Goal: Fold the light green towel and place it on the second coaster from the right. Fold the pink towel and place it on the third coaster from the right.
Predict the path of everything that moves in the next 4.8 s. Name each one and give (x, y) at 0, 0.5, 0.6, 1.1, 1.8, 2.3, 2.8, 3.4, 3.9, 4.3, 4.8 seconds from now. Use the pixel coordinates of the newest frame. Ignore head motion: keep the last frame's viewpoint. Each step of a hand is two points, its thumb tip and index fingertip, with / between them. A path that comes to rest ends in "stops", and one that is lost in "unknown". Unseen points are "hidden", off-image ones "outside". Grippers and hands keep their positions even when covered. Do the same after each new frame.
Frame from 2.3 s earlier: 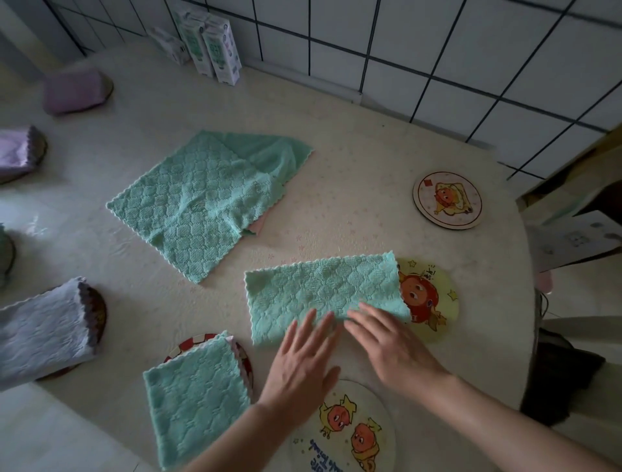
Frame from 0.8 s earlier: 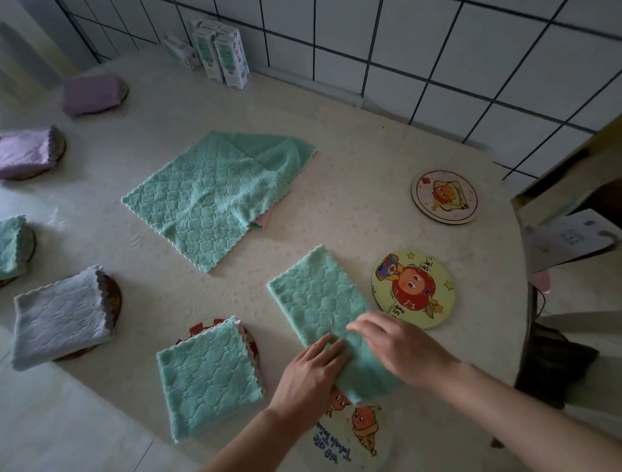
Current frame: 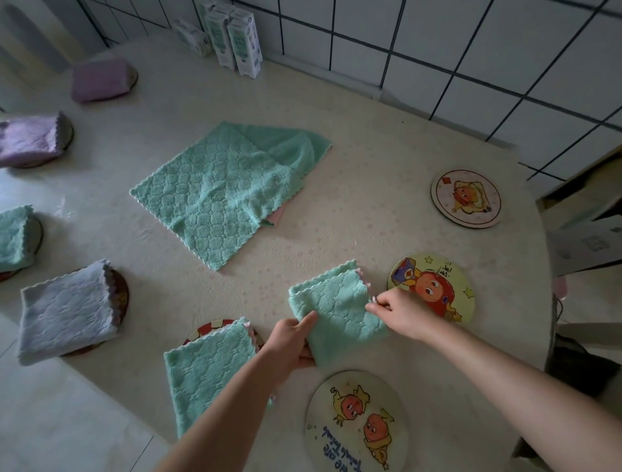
light green towel with pink backing: (338, 311) (340, 310) (341, 308) (338, 300) (337, 308) (345, 318) (353, 422) stops
left hand: (317, 315)/(322, 332) (308, 296)/(306, 303) (305, 294)/(302, 300) (333, 325)/(324, 293) (302, 291)/(295, 277) (306, 308)/(301, 299) (308, 406)/(304, 398) (279, 384)/(281, 372) (234, 281)/(238, 271) (235, 253)/(231, 222) (226, 255)/(232, 236)
right hand: (366, 306)/(390, 318) (358, 279)/(369, 285) (359, 276)/(369, 282) (359, 284)/(372, 272) (376, 315)/(388, 315) (389, 332)/(397, 331) (400, 459)/(414, 464) (416, 421)/(416, 409) (339, 286)/(337, 279) (295, 222)/(292, 212) (272, 211)/(272, 197)

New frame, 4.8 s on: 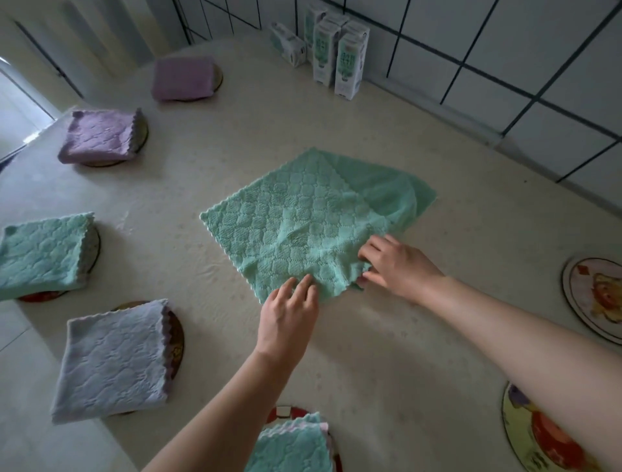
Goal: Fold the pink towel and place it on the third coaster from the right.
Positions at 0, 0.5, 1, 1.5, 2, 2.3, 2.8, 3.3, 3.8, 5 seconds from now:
pink and green two-sided towel: (294, 229) (294, 218) (290, 198) (341, 157) (465, 349) (480, 413) (482, 417) (437, 372) (431, 364) (443, 374)
left hand: (299, 315)/(309, 292) (279, 275)/(279, 277) (227, 222)/(238, 210) (245, 166)/(263, 154) (419, 449)/(431, 429) outside outside (362, 387)/(372, 413) (359, 370)/(351, 389) outside/(410, 443)
right hand: (363, 272)/(363, 254) (386, 245)/(375, 240) (374, 164)/(370, 166) (483, 135)/(473, 112) outside/(600, 376) outside/(620, 464) outside (510, 312)/(504, 309) (496, 298)/(501, 303) (573, 432)/(532, 399)

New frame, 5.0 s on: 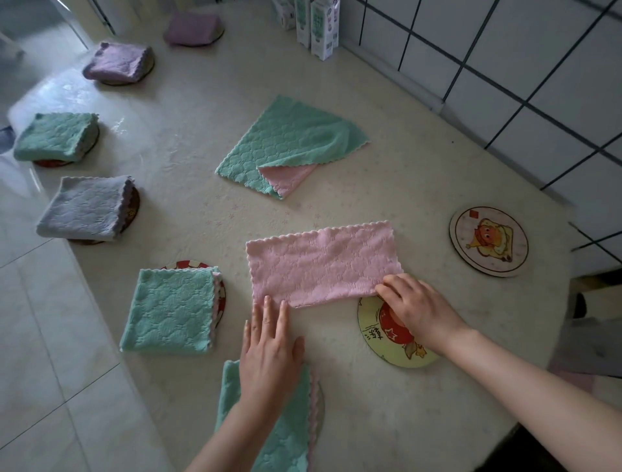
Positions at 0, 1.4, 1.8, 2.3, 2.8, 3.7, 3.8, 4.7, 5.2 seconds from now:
pink and green two-sided towel: (324, 265) (328, 300) (317, 275) (311, 270) (312, 270) (314, 271) (315, 271) (382, 304) (389, 322)
left hand: (296, 336)/(280, 302) (323, 351)/(337, 324) (291, 273)/(300, 289) (286, 268)/(296, 284) (287, 277)/(292, 285) (270, 262)/(268, 263) (269, 258)/(264, 256) (348, 290)/(346, 282) (363, 297)/(363, 290)
right hand: (413, 323)/(387, 293) (385, 306)/(351, 297) (343, 279)/(344, 276) (327, 245)/(339, 253) (335, 245)/(346, 254) (347, 274)/(359, 266) (347, 271)/(359, 265) (432, 322)/(441, 315) (447, 349)/(456, 347)

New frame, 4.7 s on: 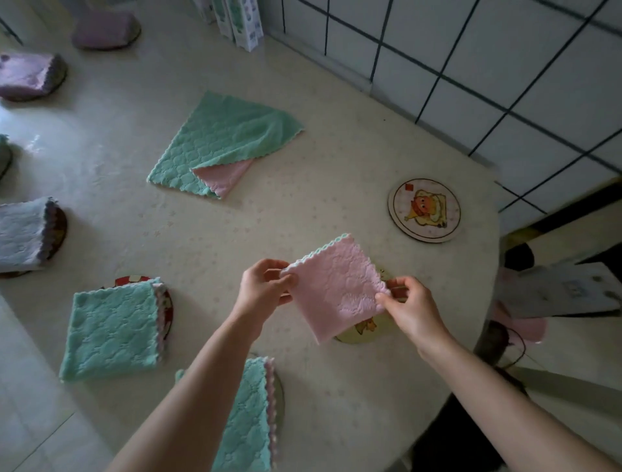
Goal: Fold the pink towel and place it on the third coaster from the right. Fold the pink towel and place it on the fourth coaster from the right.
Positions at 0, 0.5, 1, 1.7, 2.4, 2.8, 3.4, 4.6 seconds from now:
pink and green two-sided towel: (335, 287) (342, 303) (343, 307) (357, 306) stops
pink and green two-sided towel: (222, 143) (222, 143) (222, 143) (222, 143) (224, 137) (223, 136) (195, 112) (256, 244)
left hand: (293, 279)/(290, 271) (309, 283)/(309, 276) (312, 288)/(308, 280) (263, 235)/(265, 230) (225, 184)/(210, 145) (218, 167)/(212, 156) (119, 95)/(129, 88) (192, 286)/(187, 281)
right hand: (376, 295)/(384, 287) (394, 319)/(401, 315) (395, 314)/(403, 310) (369, 216)/(369, 213) (296, 130)/(289, 126) (285, 133)/(287, 128) (261, 65)/(259, 63) (325, 214)/(322, 215)

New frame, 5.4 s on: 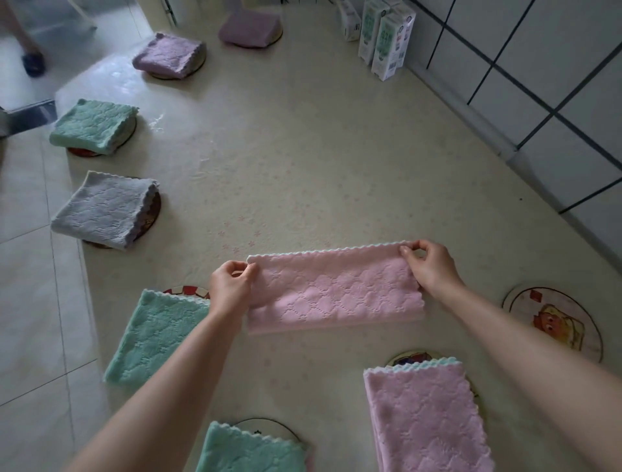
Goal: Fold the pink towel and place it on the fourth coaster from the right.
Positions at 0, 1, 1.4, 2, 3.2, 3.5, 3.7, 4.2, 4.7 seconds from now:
pink and green two-sided towel: (333, 287) (332, 286) (332, 289) (308, 298) (283, 301) stops
left hand: (256, 263)/(254, 268) (337, 353)/(338, 311) (294, 376)/(274, 337) (341, 351)/(333, 312) (260, 305)/(268, 309) (271, 307)/(267, 308) (267, 309)/(264, 310) (260, 320)/(265, 290) (243, 283)/(240, 283)
right hand: (402, 246)/(403, 252) (370, 325)/(355, 310) (432, 340)/(398, 314) (368, 356)/(340, 340) (321, 295)/(345, 309) (314, 287)/(340, 300) (317, 284)/(338, 300) (324, 300)/(332, 290) (342, 307)/(350, 301)

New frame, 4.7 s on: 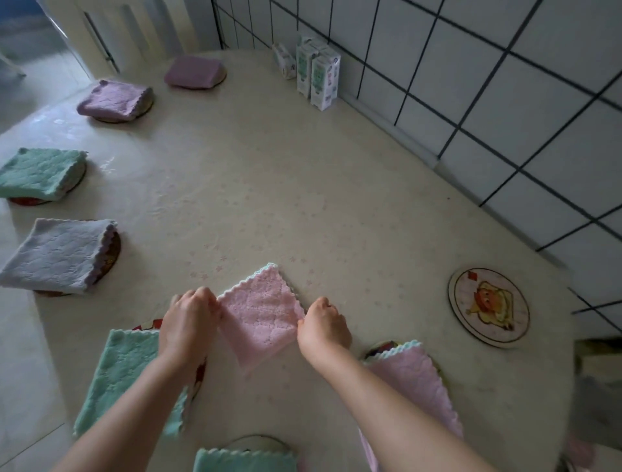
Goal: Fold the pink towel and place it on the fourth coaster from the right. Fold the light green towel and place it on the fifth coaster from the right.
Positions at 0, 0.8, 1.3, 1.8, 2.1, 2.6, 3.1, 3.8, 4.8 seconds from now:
pink and green two-sided towel: (418, 389) (418, 389) (418, 389) (418, 389) (418, 389) (418, 389) (418, 389) (402, 403) (409, 410)
pink and green two-sided towel: (259, 316) (413, 291) (478, 307) (491, 308) (491, 306) (496, 308) stops
left hand: (215, 307)/(212, 308) (358, 274)/(364, 262) (440, 282)/(436, 274) (455, 277)/(447, 266) (453, 276)/(448, 272) (450, 298)/(447, 294) (401, 330)/(404, 325) (354, 382)/(353, 371) (260, 434)/(265, 422)
right hand: (314, 314)/(320, 308) (454, 300)/(461, 299) (515, 318)/(530, 316) (534, 325)/(535, 329) (534, 316)/(532, 323) (538, 305)/(536, 302) (529, 361)/(526, 354) (460, 415)/(457, 408) outside

